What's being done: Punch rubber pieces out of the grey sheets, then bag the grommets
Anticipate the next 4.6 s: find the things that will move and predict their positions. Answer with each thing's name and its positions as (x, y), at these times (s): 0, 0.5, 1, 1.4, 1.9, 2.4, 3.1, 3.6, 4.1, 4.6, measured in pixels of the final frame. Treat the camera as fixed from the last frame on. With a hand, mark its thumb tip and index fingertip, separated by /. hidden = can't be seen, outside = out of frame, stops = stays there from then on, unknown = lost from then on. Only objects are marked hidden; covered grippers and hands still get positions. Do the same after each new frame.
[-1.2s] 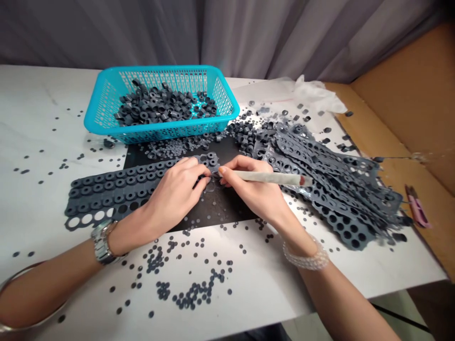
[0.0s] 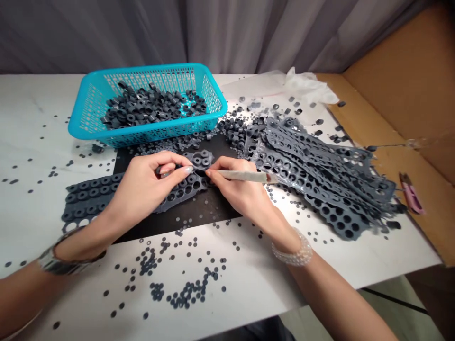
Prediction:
white pen-like punch tool: (242, 176) (276, 161) (256, 164) (251, 167) (250, 174) (266, 167) (263, 178) (272, 169) (265, 165) (249, 170)
grey rubber sheet with rows of grommets: (139, 189) (140, 190) (137, 188) (137, 187) (136, 184) (133, 181) (122, 187) (122, 187) (122, 187) (136, 188)
left hand: (190, 169)/(191, 170) (199, 185)/(207, 173) (197, 188)/(204, 186) (195, 190)/(207, 183) (205, 201)/(214, 192) (194, 160)/(193, 166) (185, 166)/(198, 146) (171, 158)/(200, 142) (141, 69)/(151, 59) (199, 175)/(202, 172)
right hand: (209, 170)/(210, 180) (225, 165)/(225, 170) (214, 167)/(212, 174) (212, 172)/(208, 176) (210, 173)/(205, 178) (216, 161)/(217, 168) (216, 166)/(224, 176) (224, 154)/(229, 168) (221, 155)/(223, 160) (209, 164)/(214, 181)

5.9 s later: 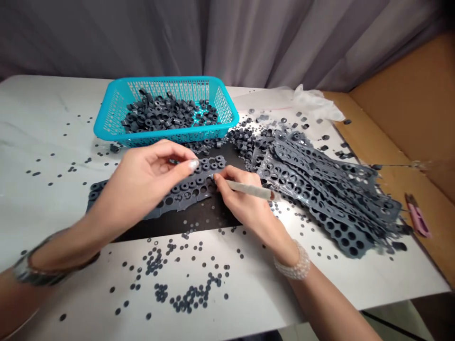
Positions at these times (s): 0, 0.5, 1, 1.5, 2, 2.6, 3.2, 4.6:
white pen-like punch tool: (247, 189) (258, 195) (293, 189) (327, 180) (253, 179) (245, 185) (240, 187) (247, 180)
left hand: (197, 166)/(197, 165) (195, 166)/(200, 161) (207, 164)/(208, 160) (244, 137)/(248, 128) (206, 178)/(206, 175) (206, 176)/(205, 176) (202, 177)/(204, 181) (197, 170)/(194, 170)
right hand: (217, 174)/(222, 190) (228, 174)/(236, 188) (248, 155)/(248, 170) (276, 142)/(269, 144) (217, 168)/(218, 183) (214, 172)/(215, 185) (213, 172)/(217, 187) (215, 174)/(213, 182)

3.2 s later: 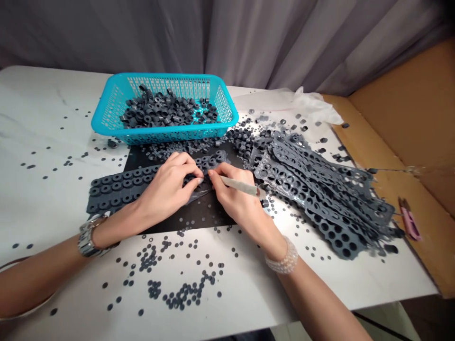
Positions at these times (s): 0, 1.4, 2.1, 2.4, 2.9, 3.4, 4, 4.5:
white pen-like punch tool: (237, 186) (245, 179) (313, 184) (261, 180) (241, 185) (234, 190) (232, 190) (260, 178)
grey rubber sheet with rows of grommets: (153, 184) (159, 185) (163, 186) (160, 184) stops
left hand: (200, 175)/(201, 179) (195, 168)/(192, 167) (241, 145)/(247, 129) (201, 168)/(205, 166) (197, 178)/(197, 177) (197, 177)/(196, 179) (196, 176)/(197, 179) (198, 183)/(201, 181)
right hand: (211, 170)/(215, 185) (213, 172)/(210, 180) (275, 140)/(265, 146) (221, 163)/(219, 176) (205, 173)/(207, 185) (203, 176)/(206, 188) (204, 175)/(207, 188) (215, 170)/(218, 181)

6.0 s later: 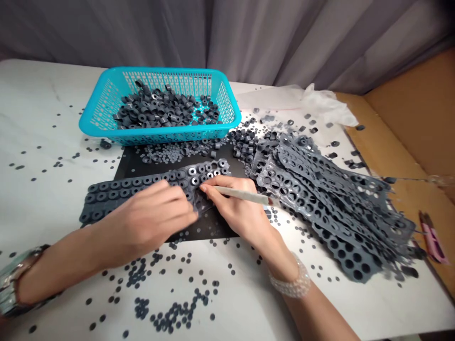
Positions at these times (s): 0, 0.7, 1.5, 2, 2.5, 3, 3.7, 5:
white pen-like punch tool: (240, 194) (269, 190) (267, 208) (270, 214) (284, 203) (281, 191) (315, 216) (233, 188)
left hand: (180, 221)/(195, 230) (180, 180)/(185, 187) unknown
right hand: (204, 184)/(200, 194) (221, 170)/(221, 182) (222, 174)/(224, 179) (240, 172)/(246, 172) (265, 162)/(266, 144) (254, 161)/(245, 152) (280, 159)/(260, 188) (203, 184)/(208, 194)

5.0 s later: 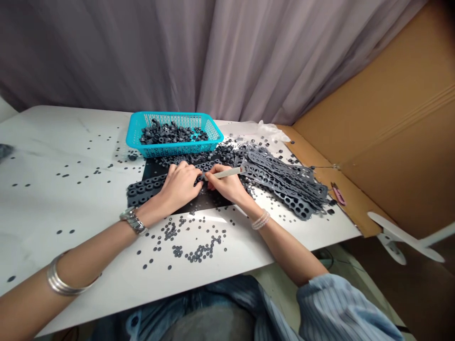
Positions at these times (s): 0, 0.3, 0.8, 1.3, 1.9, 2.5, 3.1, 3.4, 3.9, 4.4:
white pen-like punch tool: (225, 173) (222, 172) (224, 173) (224, 174) (222, 175) (219, 175) (237, 170) (236, 168) (231, 168) (223, 174)
left hand: (202, 180)/(201, 180) (202, 178)/(199, 183) (201, 179)/(201, 181) (200, 179)/(200, 181) (200, 179)/(200, 182) (201, 175)/(203, 180) (195, 161)/(193, 164) (204, 167)/(200, 171) (197, 181)/(199, 178) (195, 182)/(200, 182)
right hand: (207, 173)/(210, 180) (205, 174)/(210, 181) (207, 175)/(210, 181) (206, 174)/(209, 181) (206, 174)/(209, 181) (208, 175)/(210, 181) (212, 159)/(214, 166) (216, 154)/(214, 158) (209, 167)/(212, 172) (202, 176)/(205, 181)

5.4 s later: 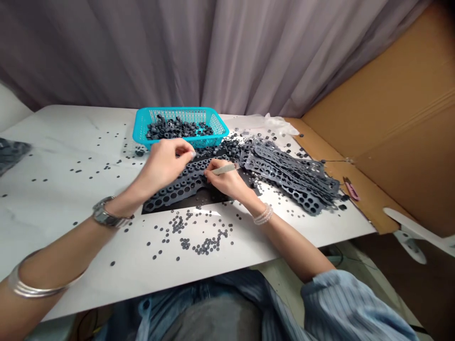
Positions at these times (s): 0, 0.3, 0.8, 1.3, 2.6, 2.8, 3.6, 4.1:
white pen-like punch tool: (223, 170) (233, 167) (225, 180) (227, 180) (229, 167) (227, 168) (222, 170) (222, 169)
left hand: (196, 156)/(196, 159) (197, 158)/(195, 161) (203, 164)/(203, 165) (198, 175)/(200, 177) (197, 178)/(202, 178) stops
right hand: (207, 172)/(209, 177) (209, 166)/(213, 173) (211, 162)/(207, 164) (222, 171)/(226, 170) (207, 165)/(208, 175) (206, 167)/(208, 178) stops

